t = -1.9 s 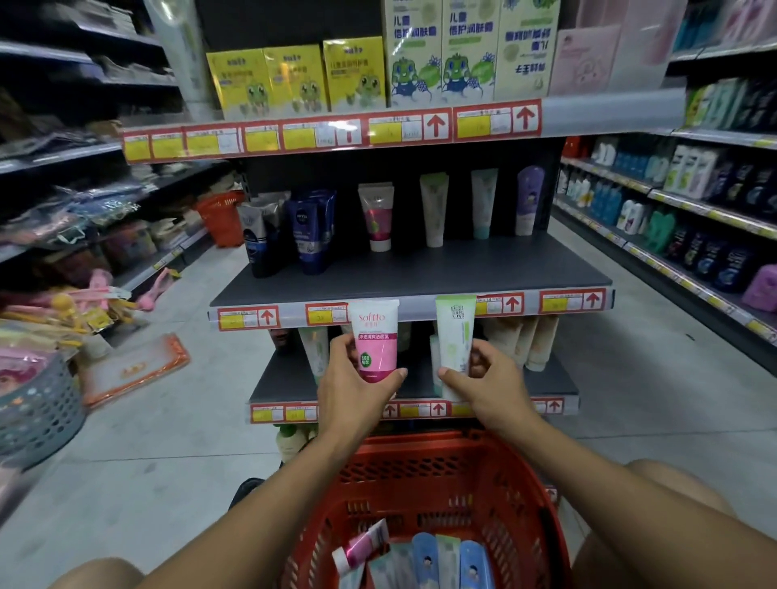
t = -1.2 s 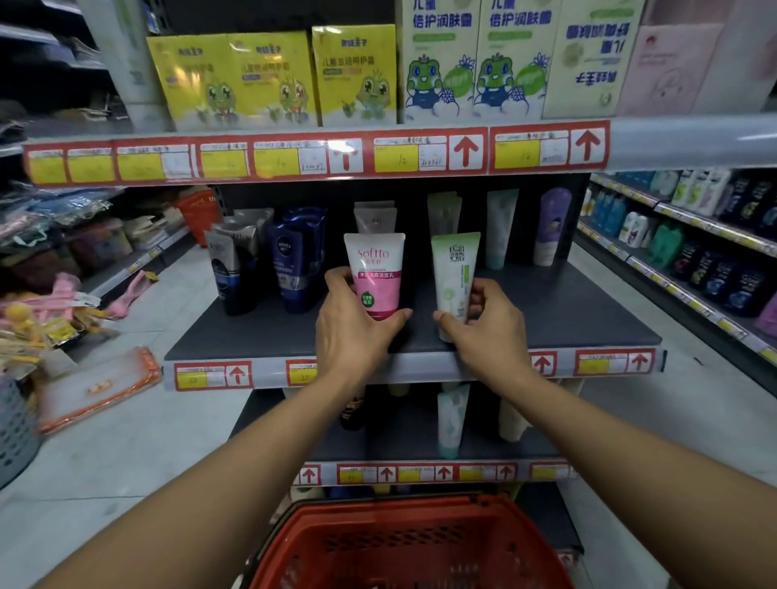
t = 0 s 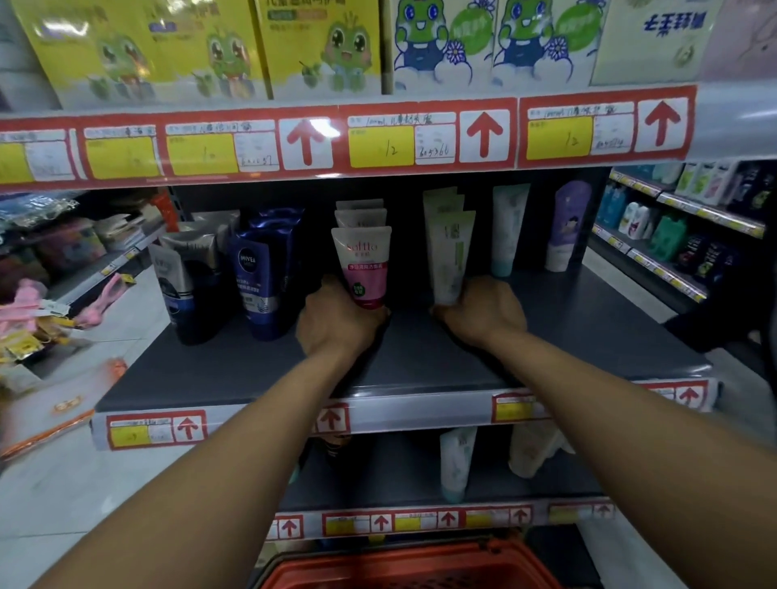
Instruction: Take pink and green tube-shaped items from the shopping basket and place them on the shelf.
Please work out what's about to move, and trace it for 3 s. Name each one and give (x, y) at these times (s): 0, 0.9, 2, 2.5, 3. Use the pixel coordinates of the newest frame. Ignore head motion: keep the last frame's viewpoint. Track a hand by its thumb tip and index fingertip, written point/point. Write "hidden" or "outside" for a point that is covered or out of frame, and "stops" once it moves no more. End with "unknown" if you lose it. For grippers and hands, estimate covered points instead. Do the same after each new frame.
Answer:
left hand: (393, 307)/(346, 289) (384, 293)/(352, 284) (381, 299)/(338, 285) (351, 344)/(335, 301) (341, 409)/(324, 359)
right hand: (428, 307)/(454, 300) (433, 297)/(454, 291) (434, 300)/(457, 302) (488, 321)/(481, 302) (486, 394)/(477, 380)

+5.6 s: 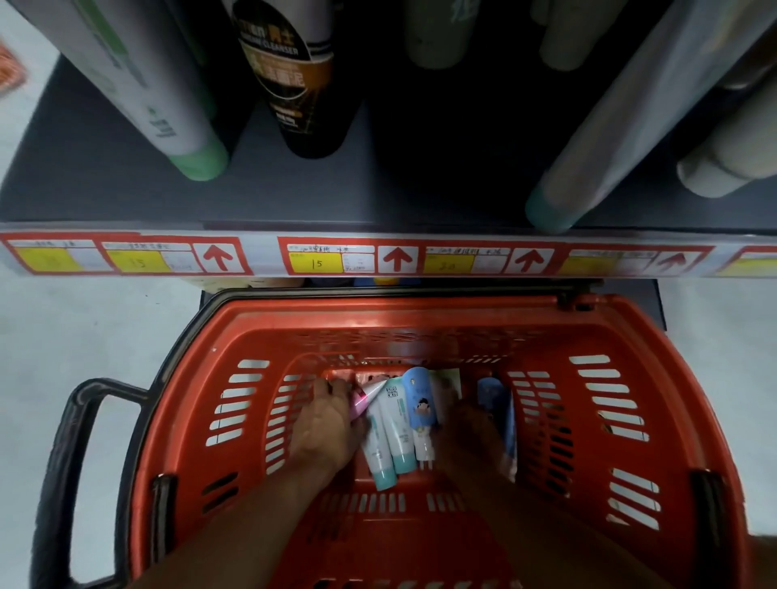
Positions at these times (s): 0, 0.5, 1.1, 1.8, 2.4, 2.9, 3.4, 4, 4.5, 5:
pink and white tube with blue badge: (367, 397) (371, 399) (360, 421) (402, 560) hidden hidden hidden hidden hidden hidden
green and white tube: (447, 387) (458, 399) (494, 431) outside hidden hidden hidden hidden hidden hidden
left hand: (371, 412)/(348, 381) (382, 419)/(344, 390) (375, 440)/(368, 436) (443, 581)/(319, 466) unknown
right hand: (442, 421)/(458, 407) (443, 423)/(479, 401) (475, 456)/(507, 427) (609, 553)/(676, 482) unknown

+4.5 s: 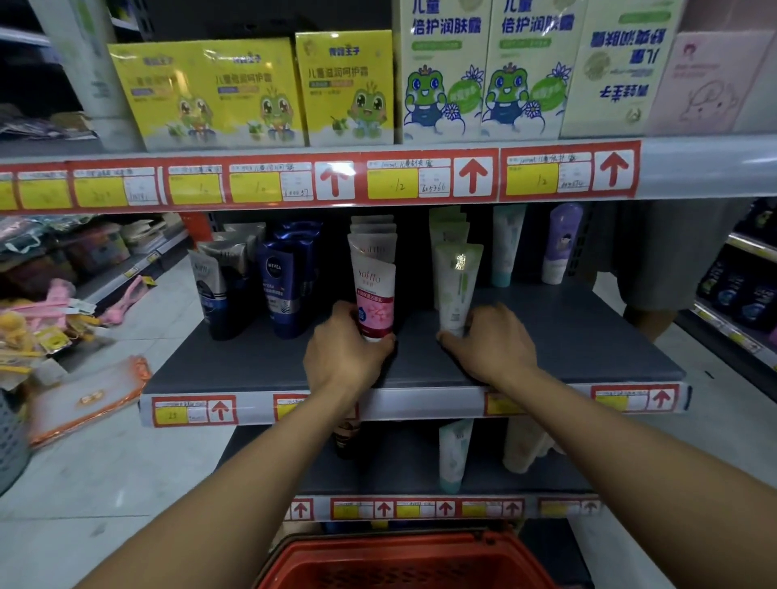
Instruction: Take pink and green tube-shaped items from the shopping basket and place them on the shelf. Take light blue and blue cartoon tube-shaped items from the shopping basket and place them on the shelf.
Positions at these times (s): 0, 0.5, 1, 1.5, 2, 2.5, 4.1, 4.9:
left hand: (394, 332)/(361, 318) (391, 321)/(359, 308) (388, 315)/(355, 303) (375, 314)/(352, 300) (374, 392)/(377, 375) (369, 534)/(371, 518) outside outside
right hand: (437, 333)/(464, 335) (441, 325)/(460, 325) (437, 320)/(455, 321) (464, 307)/(469, 300) (475, 387)/(472, 382) (459, 530)/(456, 527) outside outside

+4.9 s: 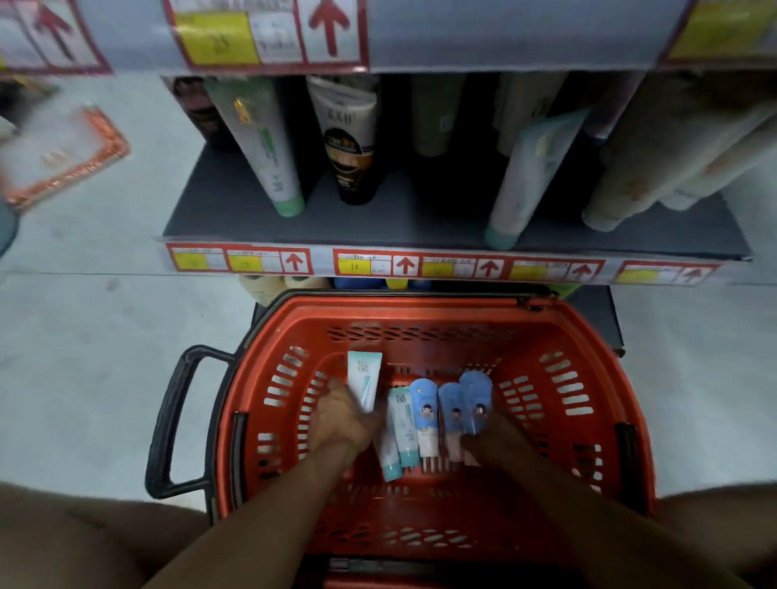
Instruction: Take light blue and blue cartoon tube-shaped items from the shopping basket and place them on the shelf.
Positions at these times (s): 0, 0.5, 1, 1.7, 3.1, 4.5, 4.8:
light blue and white tube: (363, 380) (390, 370) (542, 318) hidden outside outside outside
blue cartoon tube: (476, 402) (498, 375) (734, 325) hidden outside outside outside
left hand: (393, 402)/(349, 393) (410, 404)/(373, 376) (544, 347)/(482, 298) unknown
right hand: (465, 439)/(487, 401) (477, 413)/(514, 393) (604, 362)/(671, 330) outside outside outside outside

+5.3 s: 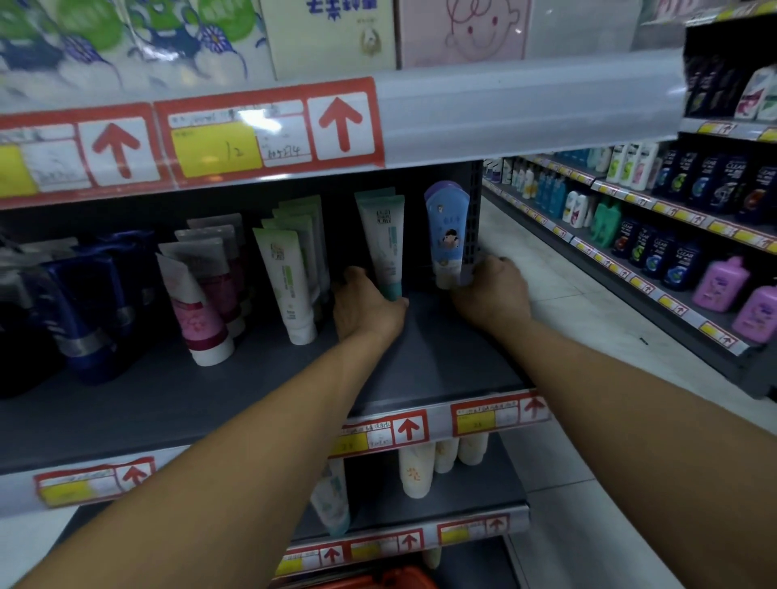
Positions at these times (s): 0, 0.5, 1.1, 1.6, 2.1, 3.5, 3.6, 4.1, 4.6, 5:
left hand: (404, 297)/(363, 273) (402, 321)/(381, 287) (171, 432)/(174, 387) outside outside outside outside outside outside outside
right hand: (450, 284)/(476, 275) (453, 310)/(465, 301) (259, 395)/(271, 379) outside outside outside outside outside outside outside

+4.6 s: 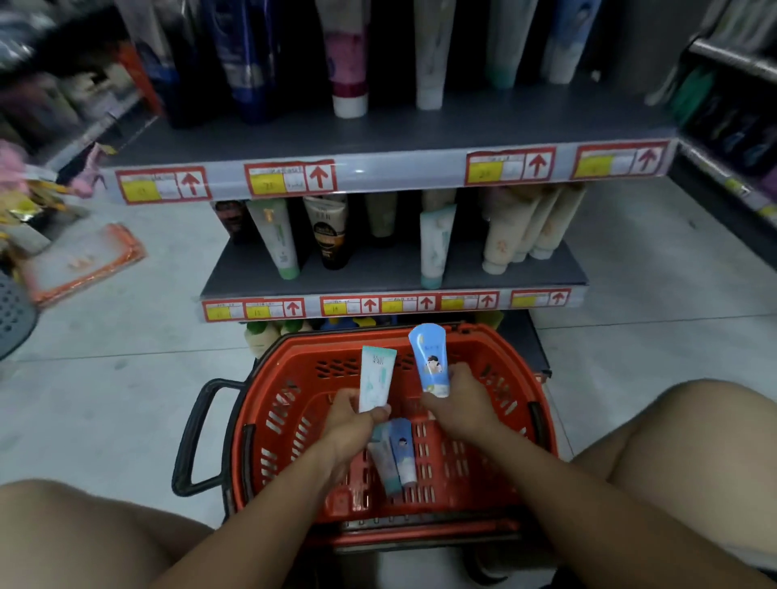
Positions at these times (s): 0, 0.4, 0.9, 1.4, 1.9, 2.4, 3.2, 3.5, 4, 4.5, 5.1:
light blue and white tube: (375, 380) (409, 327) (476, 234) (575, 50) (567, 18) (555, 24) (529, 16) (528, 15) (527, 16) (524, 18) (521, 27)
blue cartoon tube: (431, 359) (485, 314) (564, 226) (642, 71) (649, 25) (632, 28) (599, 12) (598, 10) (597, 6) (595, 8) (601, 5)
left hand: (386, 409)/(369, 402) (423, 361)/(396, 339) (493, 276)/(454, 255) (580, 121)/(537, 95) (577, 77)/(535, 55) (560, 94)/(522, 83) (537, 77)/(494, 66) (537, 72)/(498, 64) (536, 75)/(498, 64) (534, 73)/(491, 63) (529, 93)/(488, 67)
right hand: (423, 397)/(443, 380) (468, 354)/(488, 335) (530, 275)/(556, 249) (589, 145)/(621, 112) (596, 97)/(627, 69) (590, 105)/(607, 116) (561, 84)/(585, 76) (564, 78)/(586, 69) (565, 77)/(592, 67) (566, 80)/(590, 72) (576, 81)/(598, 74)

